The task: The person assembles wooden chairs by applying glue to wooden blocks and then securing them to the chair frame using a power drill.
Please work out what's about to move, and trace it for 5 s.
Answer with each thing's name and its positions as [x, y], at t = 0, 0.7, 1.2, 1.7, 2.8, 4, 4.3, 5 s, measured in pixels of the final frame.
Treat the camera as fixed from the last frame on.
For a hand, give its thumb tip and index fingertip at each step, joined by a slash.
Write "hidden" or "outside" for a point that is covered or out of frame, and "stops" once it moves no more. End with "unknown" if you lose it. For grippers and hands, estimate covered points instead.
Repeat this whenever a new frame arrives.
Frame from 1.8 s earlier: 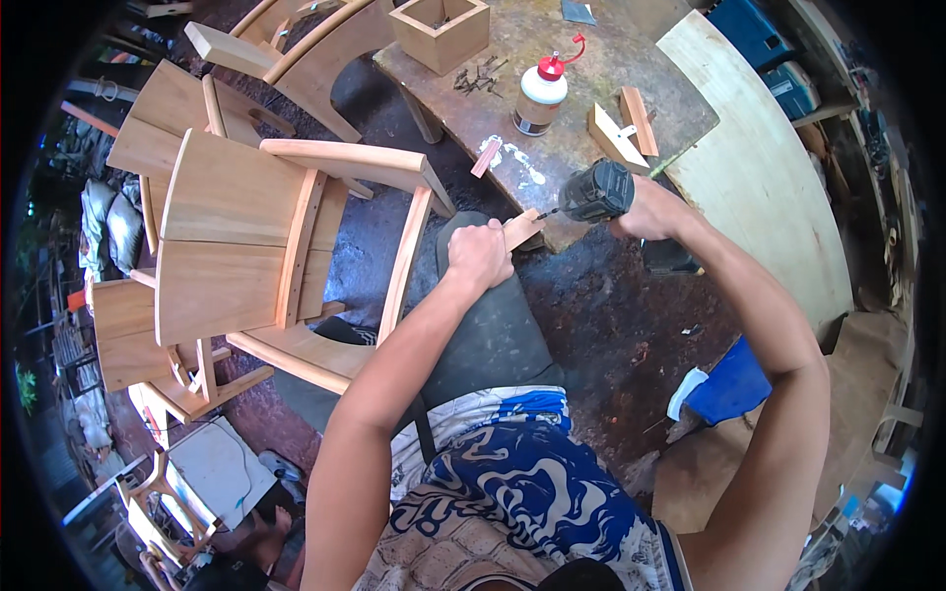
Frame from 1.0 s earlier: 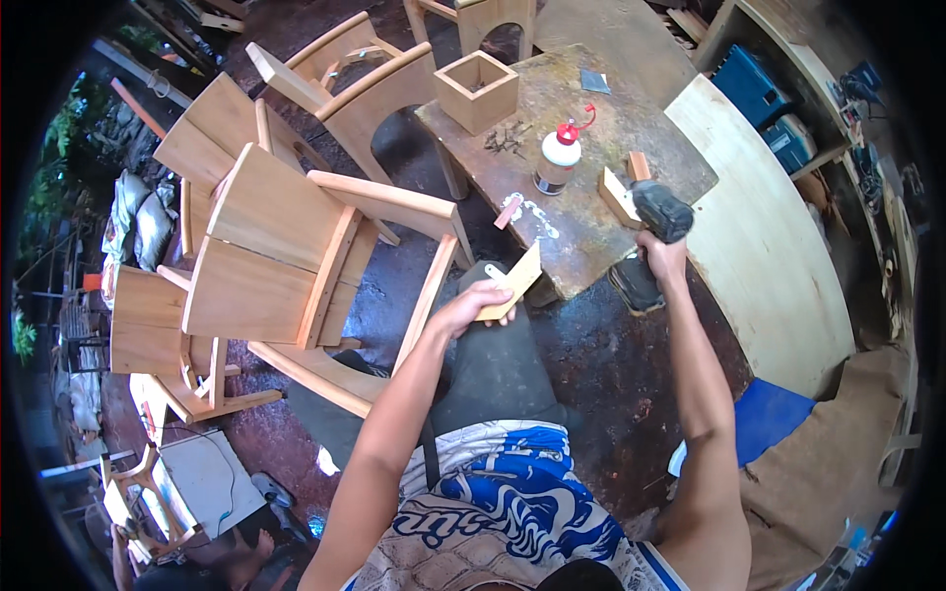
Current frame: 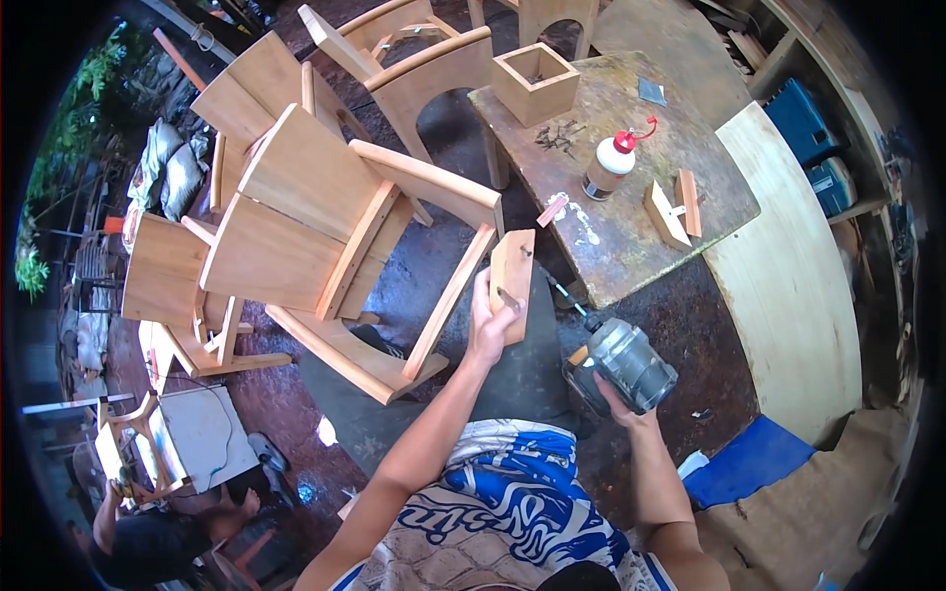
cordless power drill: [627, 365] [632, 375] [648, 375] [654, 372] [657, 378] [677, 233] stops
angled wooden block with metal tab: [511, 284] [501, 296] [527, 292] [532, 291] [538, 290] [480, 255] [494, 256] [536, 267]
left hand: [518, 305]/[506, 273] [522, 323]/[505, 291] [540, 320]/[519, 284] [546, 318]/[524, 278] [548, 316]/[527, 279] [462, 255]/[471, 235] [511, 270]/[484, 246] [545, 282]/[517, 247]
right hand: [590, 380]/[603, 355] [588, 394]/[605, 352] [618, 394]/[614, 361] [630, 393]/[620, 360] [624, 394]/[626, 365] [626, 277]/[639, 270] [560, 147]/[562, 135] [588, 152]/[587, 148]

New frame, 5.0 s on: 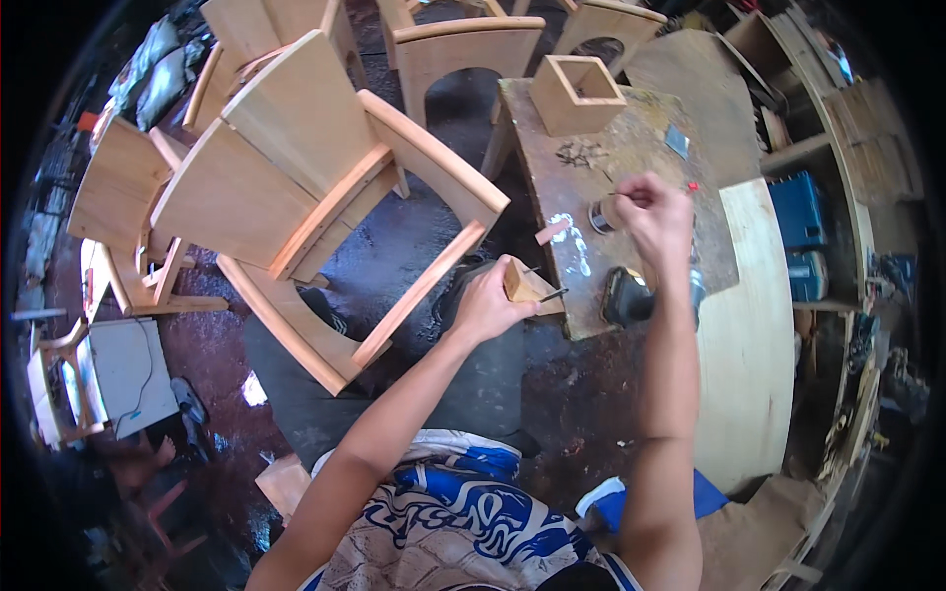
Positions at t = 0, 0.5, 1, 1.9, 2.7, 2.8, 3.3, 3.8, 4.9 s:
cordless power drill: [633, 298] [633, 298] [633, 298] [684, 299] [692, 368] [676, 362] [658, 342] [652, 337] [644, 313]
angled wooden block with metal tab: [531, 288] [541, 298] [547, 300] [546, 303] [533, 307] [534, 307] [535, 309] hidden [537, 312]
small dark screw: [613, 194] [658, 206] [688, 216] [691, 203] [623, 290] [611, 303] [583, 307] [579, 306] [575, 300]
left hand: [537, 307]/[515, 261] [545, 316]/[536, 286] [549, 319]/[540, 286] [543, 324]/[536, 293] [526, 325]/[525, 296] stops
right hand: [627, 195]/[624, 189] [714, 240]/[710, 237] [696, 203]/[689, 199] [688, 276]/[681, 257] [659, 380]/[671, 362] [651, 386]/[659, 361] [643, 372]/[644, 343] [642, 370]/[643, 339] [651, 346]/[641, 324]

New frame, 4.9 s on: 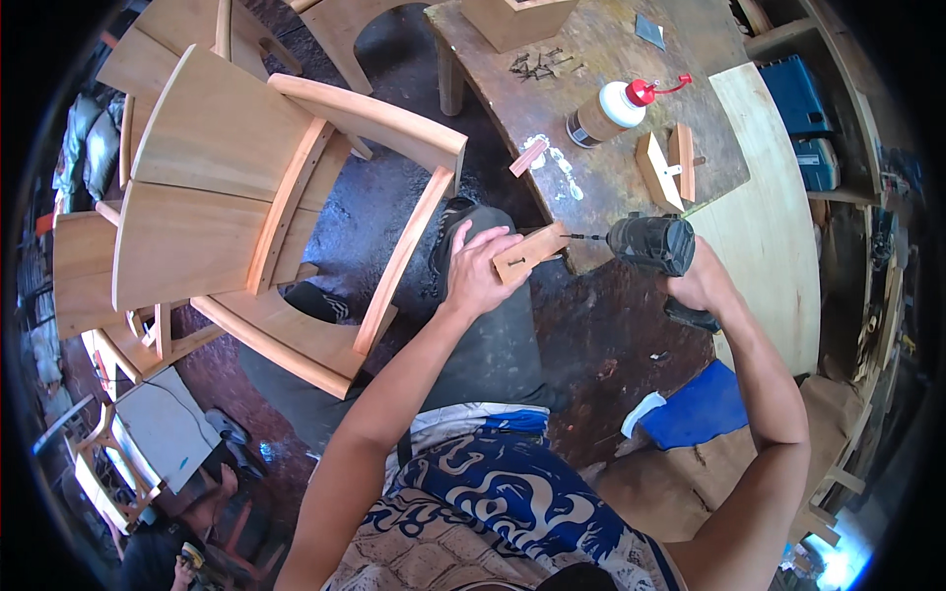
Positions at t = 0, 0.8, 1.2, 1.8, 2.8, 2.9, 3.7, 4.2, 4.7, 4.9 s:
cordless power drill: [652, 245] [633, 245] [634, 245] [631, 245] [639, 242] [638, 242] [747, 284] [708, 219] [690, 210] [677, 220]
angled wooden block with metal tab: [529, 253] [528, 252] [529, 252] hidden [526, 244] [527, 244] [468, 203] [397, 249] [312, 322] [298, 334]
small dark screw: [568, 235] [565, 236] [568, 238] [565, 238] [571, 238] [573, 239] hidden hidden [326, 275] [304, 284]
right hand: [666, 271]/[649, 246] [650, 266]/[649, 249] [635, 275]/[639, 245] [635, 273]/[641, 250] [631, 264]/[639, 238] [629, 262]/[638, 237] [693, 262]/[699, 254] [666, 202]/[672, 201] [665, 178]/[677, 181] [647, 214]/[657, 208]

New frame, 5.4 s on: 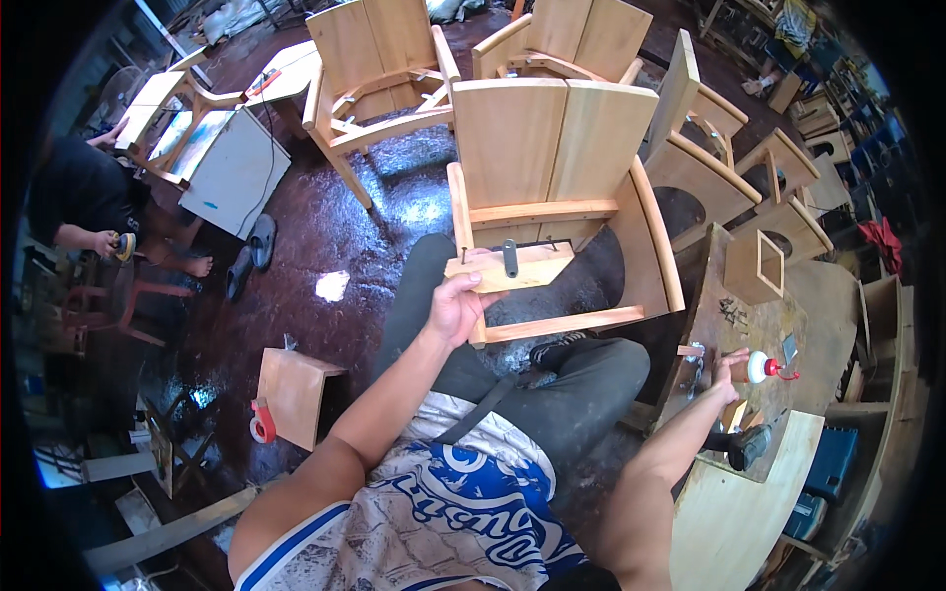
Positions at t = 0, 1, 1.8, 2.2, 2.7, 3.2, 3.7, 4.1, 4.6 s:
angled wooden block with metal tab: [510, 267] [519, 303] [524, 319] [527, 329] [512, 323] [513, 326] [515, 336] [518, 341] [521, 344]
wood glue bottle with red cap: [748, 366] [821, 481] [656, 313] [643, 287] [628, 268] [638, 273] [632, 281] [633, 279] [648, 281]
left hand: [473, 275]/[489, 251] [487, 335]/[529, 315] [491, 326]/[518, 339] [502, 332]/[504, 344] [491, 309]/[526, 331] [487, 308]/[529, 330] [491, 317]/[531, 344] [496, 320]/[535, 333] [500, 325]/[535, 338]
right hand: [739, 398]/[738, 352] [804, 494]/[833, 458] [674, 328]/[676, 283] [673, 298]/[658, 260] [656, 273]/[640, 241] [661, 288]/[654, 254] [654, 288]/[652, 259] [653, 283]/[652, 258] [666, 283]/[666, 259]

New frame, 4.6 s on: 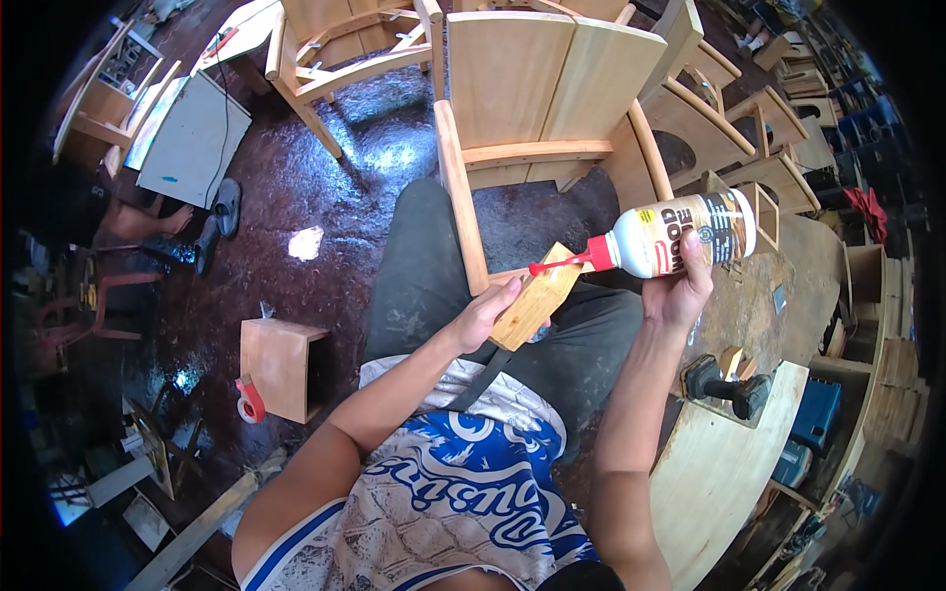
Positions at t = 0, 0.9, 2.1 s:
angled wooden block with metal tab: [535, 297] [548, 264] [543, 259]
wood glue bottle with red cap: [680, 235] [677, 276] [686, 297]
left hand: [513, 277]/[548, 289] [517, 235]/[569, 256] [515, 232]/[564, 253]
right hand: [693, 237]/[691, 212] [694, 303]/[684, 231] [703, 322]/[693, 264]

